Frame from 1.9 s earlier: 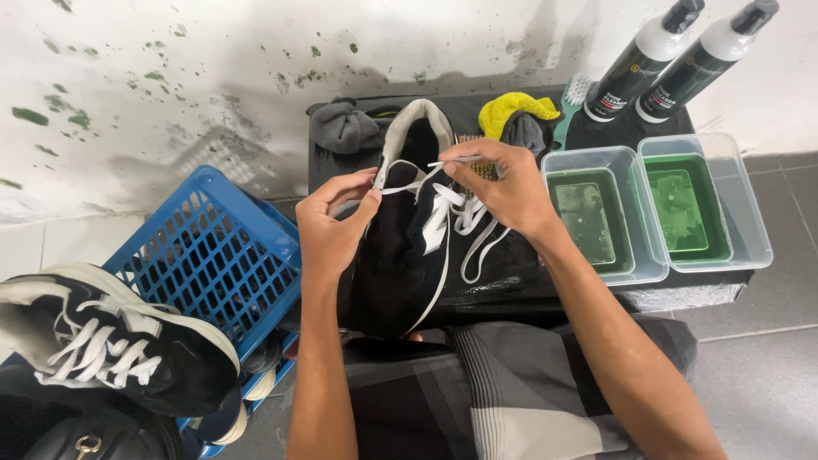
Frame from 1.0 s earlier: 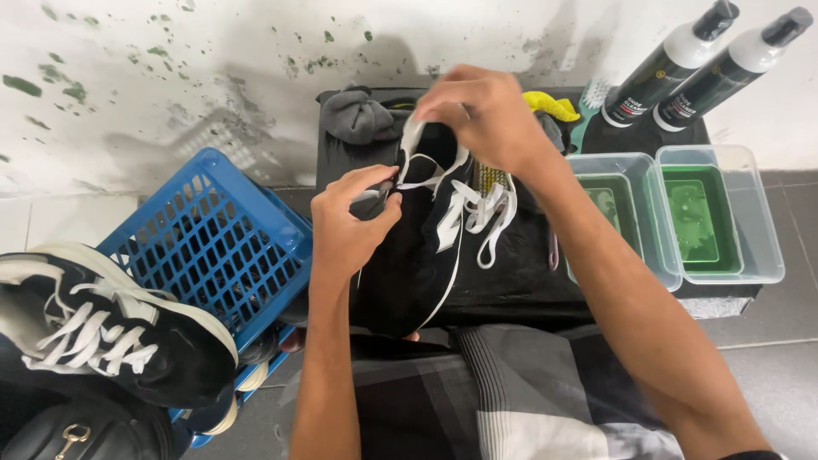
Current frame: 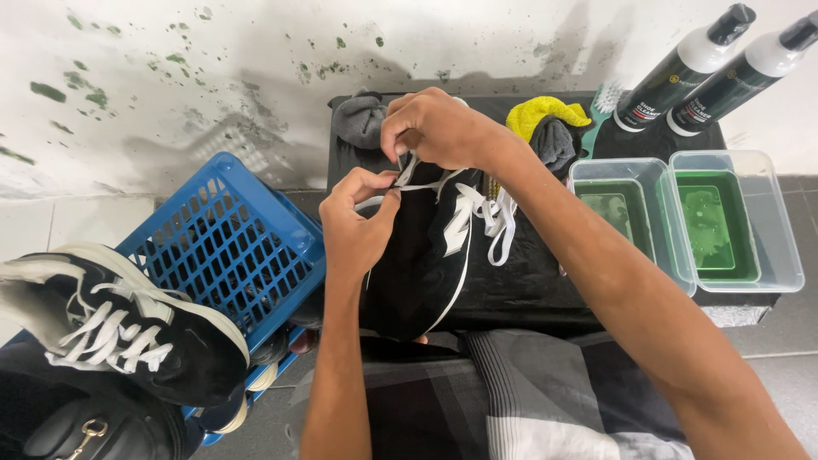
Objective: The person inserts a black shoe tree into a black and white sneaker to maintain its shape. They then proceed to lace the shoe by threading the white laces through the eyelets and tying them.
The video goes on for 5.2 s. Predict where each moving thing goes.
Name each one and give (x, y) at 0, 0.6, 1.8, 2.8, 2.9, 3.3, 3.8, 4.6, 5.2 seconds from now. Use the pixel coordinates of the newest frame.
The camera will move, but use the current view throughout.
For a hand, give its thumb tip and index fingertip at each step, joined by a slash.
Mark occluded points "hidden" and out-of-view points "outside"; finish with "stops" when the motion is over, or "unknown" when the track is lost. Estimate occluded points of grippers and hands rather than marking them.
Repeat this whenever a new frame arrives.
white shoelace: (441, 185) (438, 186) (471, 199) (429, 164) stops
left hand: (394, 195)/(396, 188) (394, 193)/(396, 188) (394, 195)/(388, 144) (406, 200)/(406, 171) (404, 199)/(405, 171) (401, 198)/(408, 171) (412, 197)/(410, 159) (417, 191)/(419, 178) (411, 187)/(413, 175)
right hand: (397, 147)/(399, 160) (394, 146)/(398, 160) (403, 158)/(401, 141) (415, 182)/(420, 187) (424, 180)/(426, 186) (421, 187)/(424, 187) (442, 187)/(435, 189) (423, 181)/(435, 181) (420, 180)/(423, 186)

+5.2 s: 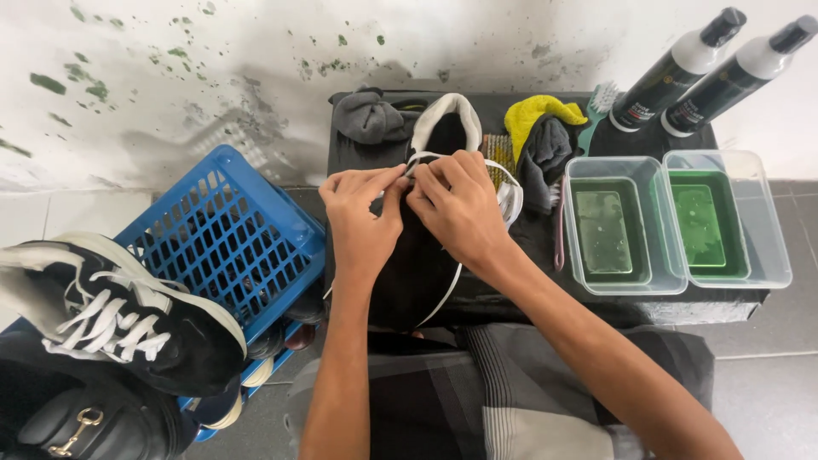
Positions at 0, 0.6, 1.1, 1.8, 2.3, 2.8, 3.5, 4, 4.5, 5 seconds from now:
white shoelace: (426, 160) (436, 165) (444, 164) (416, 166) (407, 177) (401, 167) (408, 154) (419, 149) (435, 181) (439, 171)
left hand: (406, 179)/(408, 167) (413, 176)/(412, 172) (422, 179)/(434, 202) (401, 183)/(419, 206) (397, 188)/(412, 221) (399, 196)/(409, 225) (402, 183)/(404, 178) (405, 172)/(409, 154) (391, 168)/(392, 154) (404, 180)/(401, 188)
right hand: (415, 170)/(418, 176) (436, 183)/(433, 193) (429, 194)/(431, 190) (437, 164)/(434, 141) (396, 155)/(405, 156) (410, 182)/(410, 182) (408, 171)/(402, 168) (416, 170)/(407, 166) (438, 254)/(433, 256) (447, 213)/(444, 205)

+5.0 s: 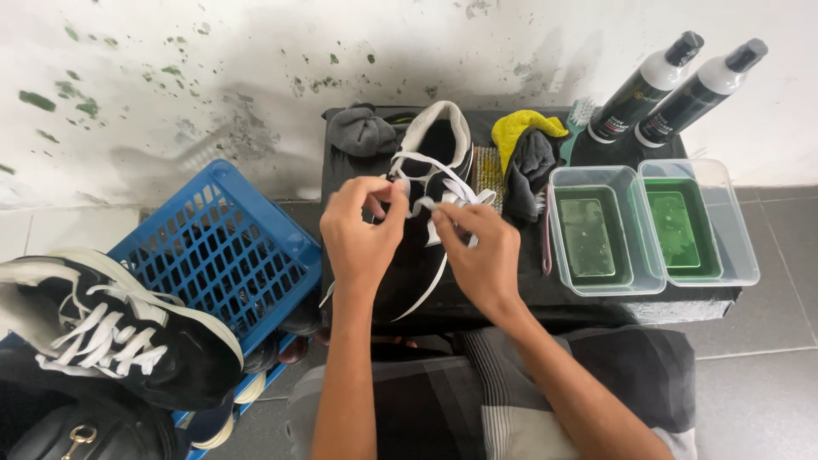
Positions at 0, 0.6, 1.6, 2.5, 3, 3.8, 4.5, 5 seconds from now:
left hand: (397, 184)/(395, 192) (410, 182)/(422, 182) (431, 184)/(436, 188) (432, 187)/(435, 193) (435, 186)/(427, 182) (419, 183)/(433, 192) (431, 183)/(427, 192) (440, 181)/(435, 188)
right hand: (438, 215)/(436, 208) (435, 189)/(426, 179) (438, 214)/(447, 197) (437, 216)/(446, 198) (446, 208)/(447, 197) (444, 209)/(442, 201) (442, 205)/(448, 190) (451, 201)/(447, 198)

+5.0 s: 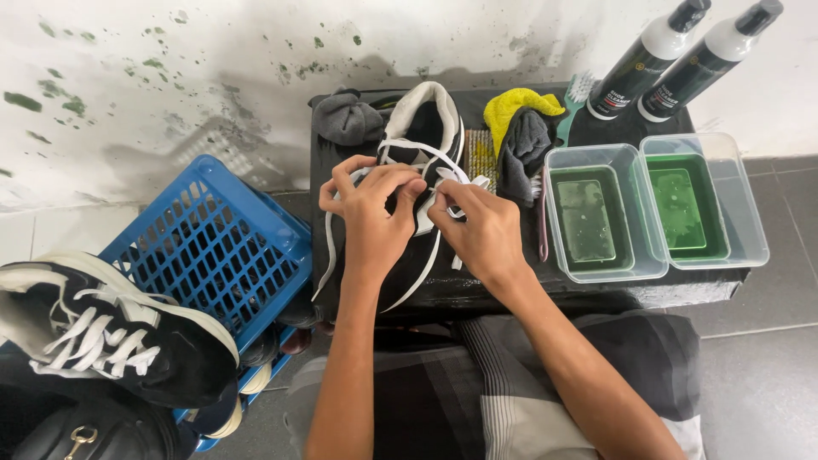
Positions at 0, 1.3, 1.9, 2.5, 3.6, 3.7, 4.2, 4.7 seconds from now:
white shoelace: (431, 160) (431, 172) (436, 179) (424, 167) (429, 182) (422, 177) (407, 167) (404, 157)
left hand: (428, 174)/(423, 181) (389, 160)/(379, 160) (376, 160)/(375, 173) (387, 152)/(375, 167) (357, 150)/(359, 166) (345, 147)/(349, 163) (338, 148)/(340, 163) (352, 151)/(358, 194)
right hand: (441, 194)/(436, 191) (462, 234)/(458, 237) (481, 267)/(469, 266) (432, 208)/(433, 211) (489, 252)/(487, 265) (496, 254)/(494, 265) (425, 211)/(431, 190) (414, 196)/(420, 185)

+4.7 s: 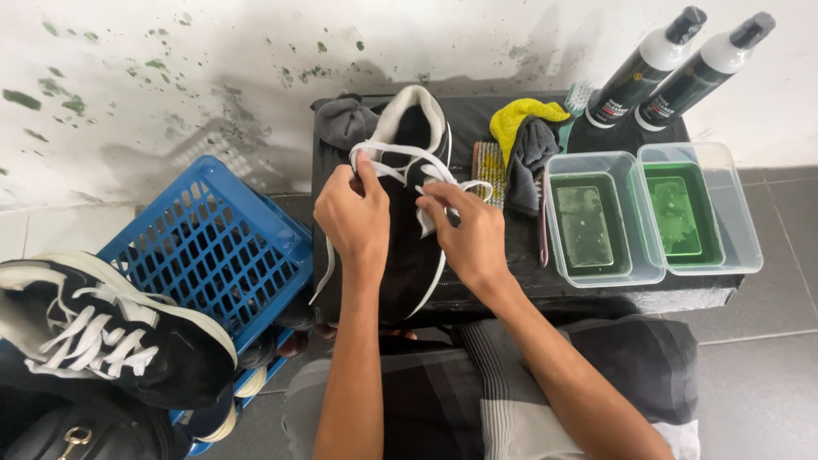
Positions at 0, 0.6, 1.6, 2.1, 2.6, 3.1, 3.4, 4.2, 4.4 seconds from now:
black and white sneaker: (408, 211) (414, 209) (424, 216) (420, 214) (423, 212) stops
white shoelace: (409, 162) (412, 160) (425, 173) (429, 166) (450, 173) (456, 175) (450, 174) (438, 169) (439, 168)
left hand: (358, 155)/(363, 197) (376, 174)/(370, 171) (370, 169)/(371, 172) (446, 189)/(432, 185) (442, 180)/(437, 179) (441, 174)/(436, 175) (426, 191)/(409, 172) (409, 182)/(399, 170) (416, 189)/(395, 170)
right hand: (418, 200)/(423, 189) (446, 182)/(448, 187) (482, 210)/(474, 217) (450, 204)/(452, 191) (475, 220)/(470, 210) (497, 243)/(491, 236) (468, 233)/(478, 217) (466, 191)/(477, 164) (469, 188)/(479, 163)

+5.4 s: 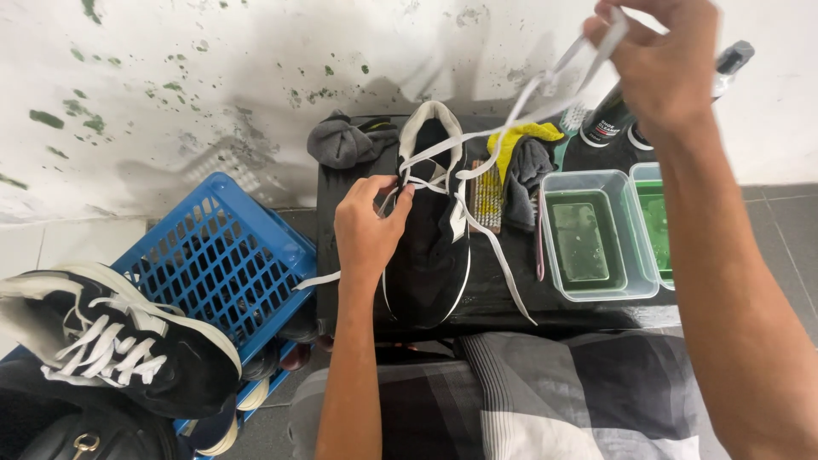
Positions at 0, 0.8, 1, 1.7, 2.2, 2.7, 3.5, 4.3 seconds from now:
white shoelace: (467, 141) (447, 166) (447, 168) (422, 177) (418, 179) (419, 183) (399, 189) (424, 156)
left hand: (409, 191)/(394, 184) (409, 187)/(398, 187) (410, 188)/(400, 187) (409, 187)/(397, 203) (405, 187)/(393, 199) (388, 194)/(391, 182) (386, 174)/(387, 141) (448, 199)/(446, 195)
right hand: (590, 26)/outside (476, 142)/(479, 120) (469, 152)/(474, 137) (428, 151)/(421, 142) (436, 161)/(429, 156) (424, 160)/(428, 157) (395, 243)/(412, 232) (437, 176)/(431, 160)

